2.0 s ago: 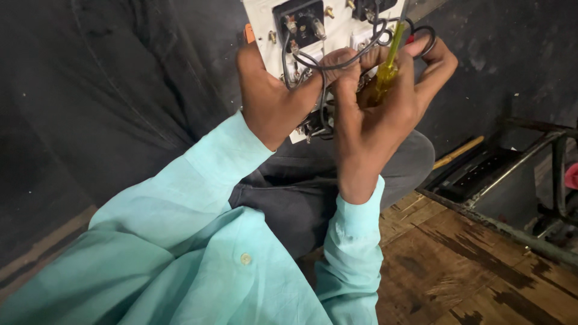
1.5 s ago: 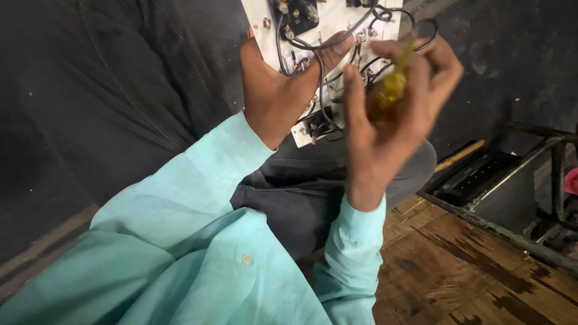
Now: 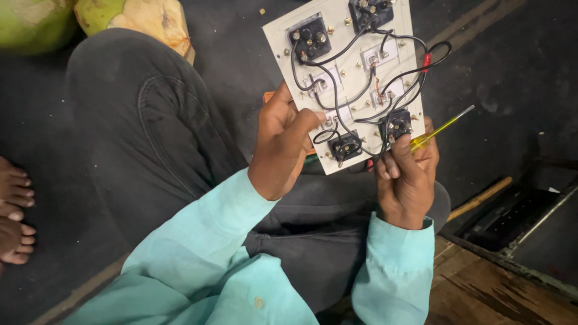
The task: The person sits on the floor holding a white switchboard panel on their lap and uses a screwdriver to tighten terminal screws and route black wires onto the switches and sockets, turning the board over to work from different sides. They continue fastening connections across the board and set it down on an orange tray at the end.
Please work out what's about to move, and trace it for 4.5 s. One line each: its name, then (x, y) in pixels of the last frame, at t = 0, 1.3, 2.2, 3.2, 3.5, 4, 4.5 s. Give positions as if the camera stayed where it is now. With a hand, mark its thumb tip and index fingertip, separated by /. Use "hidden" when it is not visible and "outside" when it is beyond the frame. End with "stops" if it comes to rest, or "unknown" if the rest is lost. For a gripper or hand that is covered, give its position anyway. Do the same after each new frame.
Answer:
white switchboard panel with black wires: (350, 79) (351, 85) (349, 89) (356, 102) (359, 102) (371, 101) (388, 106)
yellow screwdriver: (430, 135) (436, 137) (435, 138) (448, 145) (457, 145) (476, 151) (466, 141)
left hand: (320, 114)/(327, 77) (328, 125)/(329, 89) (325, 124)/(329, 93) (315, 112)/(328, 100) (327, 122)/(334, 104) (339, 133)/(339, 111) (350, 149)/(354, 137)
right hand: (406, 133)/(408, 122) (412, 134)/(413, 117) (416, 134)/(409, 113) (432, 145)/(425, 129) (421, 144)/(428, 143) (446, 147)/(453, 131) (445, 138)/(435, 130)

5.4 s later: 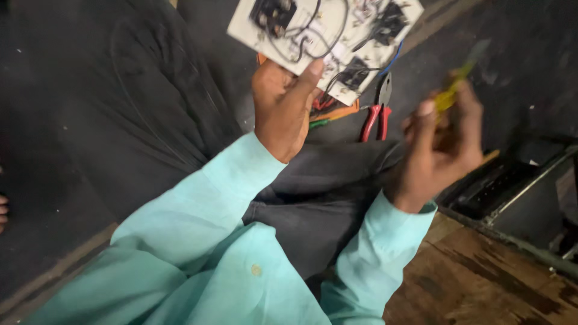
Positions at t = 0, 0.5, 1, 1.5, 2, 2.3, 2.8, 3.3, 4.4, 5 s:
white switchboard panel with black wires: (330, 32) (324, 28) (344, 43) (352, 46) (355, 52) (357, 57) (357, 59) (351, 55) (351, 60) (338, 49)
yellow screwdriver: (450, 92) (357, 131) (372, 135) (384, 141) (386, 141) (388, 144) (388, 145) (393, 146) (389, 145) (378, 130)
left hand: (320, 67)/(325, 48) (320, 68)/(321, 60) (337, 81)/(336, 65) (343, 88)/(340, 70) (343, 89)/(342, 74) (344, 91)/(343, 75) (346, 93)/(342, 73) (346, 92)/(346, 76) (343, 93)/(342, 78) (332, 80)/(332, 62)
right hand: (419, 101)/(447, 83) (344, 128)/(359, 117) (364, 127)/(378, 125) (379, 136)/(387, 134) (376, 137)/(393, 131) (376, 139)/(394, 132) (376, 143)/(397, 134) (383, 143)/(396, 136) (377, 142)/(394, 129) (376, 137)/(378, 108)

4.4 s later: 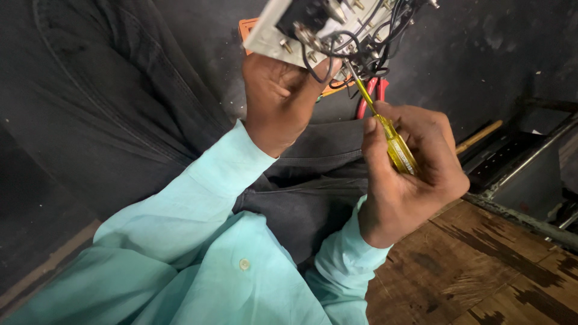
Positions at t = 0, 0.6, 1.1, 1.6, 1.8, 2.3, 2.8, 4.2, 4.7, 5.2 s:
white switchboard panel with black wires: (339, 23) (323, 10) outside outside outside outside outside outside outside outside
yellow screwdriver: (382, 120) (370, 104) (361, 85) (367, 80) (360, 84) (375, 85) (378, 84) (383, 88) (387, 78) (361, 67)
left hand: (330, 63)/(328, 45) (318, 48)/(316, 26) (316, 45)/(312, 26) (315, 43)/(311, 21) (315, 42)/(311, 14) (313, 40)/(309, 21) (312, 44)/(307, 25) (314, 49)/(309, 28) (312, 42)/(306, 19) (322, 56)/(320, 23)
right hand: (369, 118)/(388, 102) (368, 112)/(369, 78) (350, 113)/(363, 68) (339, 89)/(359, 37) (345, 99)/(364, 59) (370, 87)/(385, 69) (358, 89)/(379, 59) (353, 92)/(392, 61) (391, 91)/(408, 75) (329, 44)/(332, 20)

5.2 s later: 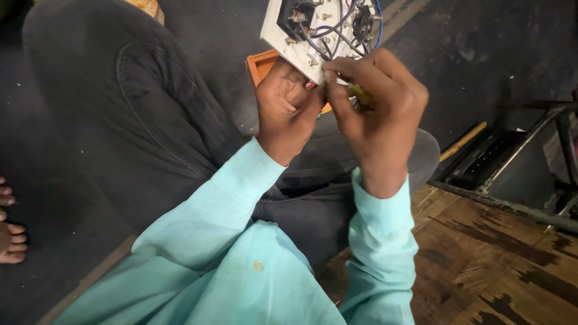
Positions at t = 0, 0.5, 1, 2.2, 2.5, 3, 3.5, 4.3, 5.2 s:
white switchboard panel with black wires: (321, 27) (326, 37) (332, 44) (348, 65) stops
yellow screwdriver: (358, 92) (358, 93) (365, 101) (398, 105) (399, 126) (389, 123) (394, 119) (397, 117) (398, 117)
left hand: (324, 84)/(321, 60) (325, 89)/(324, 62) (328, 92)/(329, 65) (340, 94)/(332, 50) (340, 92)/(332, 57) (334, 81)/(330, 52) (334, 84)/(329, 53) (335, 84)/(333, 55) (338, 88)/(337, 59)
right hand: (332, 77)/(334, 61) (333, 72)/(343, 68) (336, 75)/(348, 71) (358, 86)/(361, 84) (367, 95)/(372, 92) (396, 133)/(399, 106) (388, 125)/(400, 109) (390, 121)/(401, 110) (397, 127)/(402, 103)

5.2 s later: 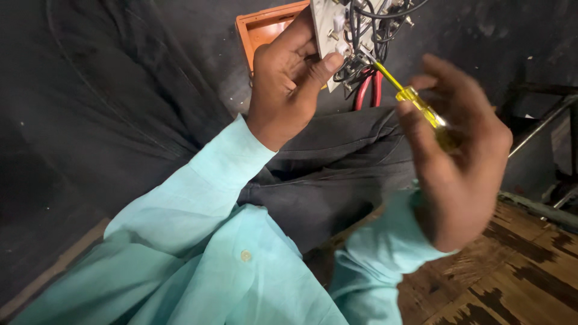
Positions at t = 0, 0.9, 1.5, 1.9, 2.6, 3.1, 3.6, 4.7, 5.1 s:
white switchboard panel with black wires: (352, 27) (354, 41) (360, 32) (354, 26) (349, 25) (348, 24) (342, 13) (360, 13) (364, 15)
yellow screwdriver: (409, 96) (392, 71) (407, 77) (428, 79) (419, 76) (397, 71) (343, 114) (388, 127) (374, 130)
left hand: (340, 57)/(340, 20) (332, 56)/(333, 31) (334, 56)/(335, 22) (330, 49)/(327, 14) (328, 49)/(326, 15) (326, 49)/(323, 12) (327, 54)/(323, 8) (316, 49)/(320, 16) (314, 46)/(316, 14)
right hand: (407, 108)/(415, 79) (408, 102)/(423, 93) (406, 103)/(428, 93) (405, 115)/(428, 91) (416, 105)/(429, 74) (412, 95)/(426, 73) (331, 74)/(351, 67) (356, 85)/(356, 105) (349, 84)/(349, 106)

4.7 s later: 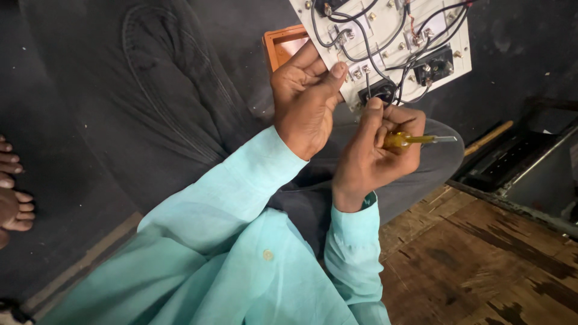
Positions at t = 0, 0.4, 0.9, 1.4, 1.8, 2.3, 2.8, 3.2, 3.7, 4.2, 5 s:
white switchboard panel with black wires: (384, 36) (386, 37) (373, 19) (358, 35) (381, 31) (383, 48) (400, 60) (413, 56) (428, 72) (398, 41) (319, 80)
yellow screwdriver: (408, 140) (394, 142) (403, 140) (386, 121) (397, 129) (424, 104) (436, 105) (457, 116) (485, 102) (491, 11) (398, 30)
left hand: (341, 67)/(346, 37) (338, 64)/(342, 35) (328, 40)/(325, 13) (313, 36)/(315, 21) (322, 35)/(323, 16) (334, 47)/(338, 19) (360, 59)/(368, 31) (362, 56)/(375, 35) (371, 90)/(407, 65) (359, 84)/(389, 44) (316, 72)/(322, 51)
right hand: (379, 100)/(378, 119) (372, 100)/(372, 120) (365, 105)/(367, 120) (341, 122)/(341, 124) (368, 128)/(363, 122) (392, 103)/(386, 100) (401, 114)/(401, 111) (411, 115)/(413, 117) (466, 102)/(460, 100) (469, 33)/(482, 39) (367, 38)/(380, 28)

